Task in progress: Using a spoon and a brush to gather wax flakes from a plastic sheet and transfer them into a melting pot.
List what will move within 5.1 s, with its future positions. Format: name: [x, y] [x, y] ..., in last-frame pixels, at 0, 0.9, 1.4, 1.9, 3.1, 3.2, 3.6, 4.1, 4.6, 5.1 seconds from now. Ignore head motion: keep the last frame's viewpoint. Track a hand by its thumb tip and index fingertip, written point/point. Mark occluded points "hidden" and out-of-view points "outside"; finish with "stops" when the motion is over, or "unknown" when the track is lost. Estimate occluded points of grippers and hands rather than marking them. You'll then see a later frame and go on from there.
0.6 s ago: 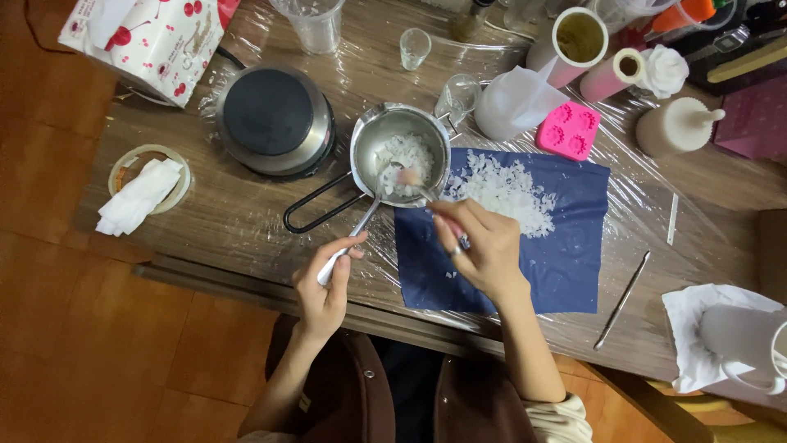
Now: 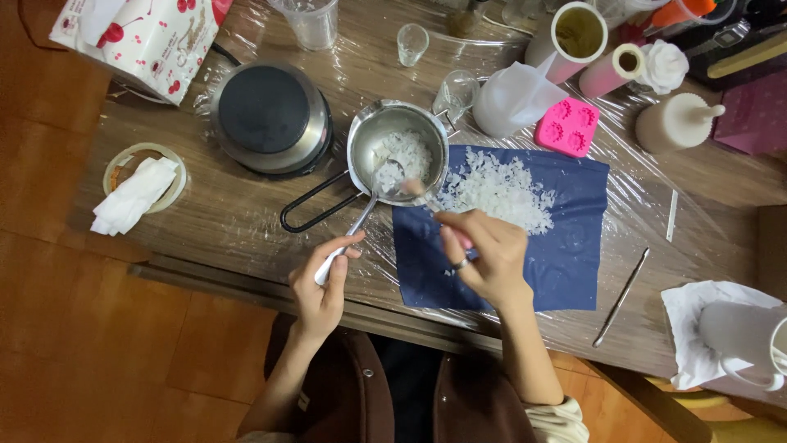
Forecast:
small brush with pink handle: [439, 215] [443, 201] [428, 216] [440, 199] [429, 200] [419, 207] [435, 198] [424, 211] [434, 198] [467, 206]
right hand: [441, 226]/[435, 220] [440, 217]/[434, 211] [431, 225]/[423, 219] [439, 215]/[432, 206] [430, 216]/[422, 207] [422, 224]/[413, 214] [438, 212]/[429, 202] [423, 218]/[420, 210] [434, 202]/[436, 200] [462, 217]/[460, 209]

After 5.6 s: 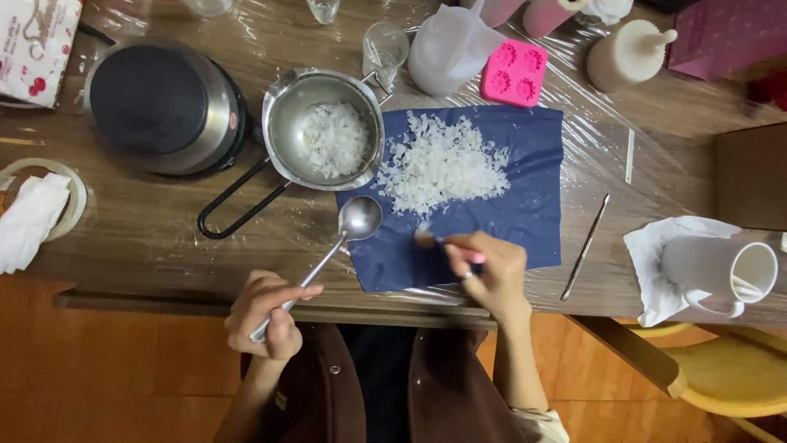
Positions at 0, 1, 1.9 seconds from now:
metal spoon with white handle: [320, 265] [316, 268] [356, 263]
small brush with pink handle: [453, 249] [413, 241] [523, 236]
left hand: [278, 313]/[302, 290] [279, 301]/[297, 281] [332, 284]/[351, 277]
right hand: [451, 248]/[447, 252] [409, 240]/[408, 239] [529, 230]/[518, 232]

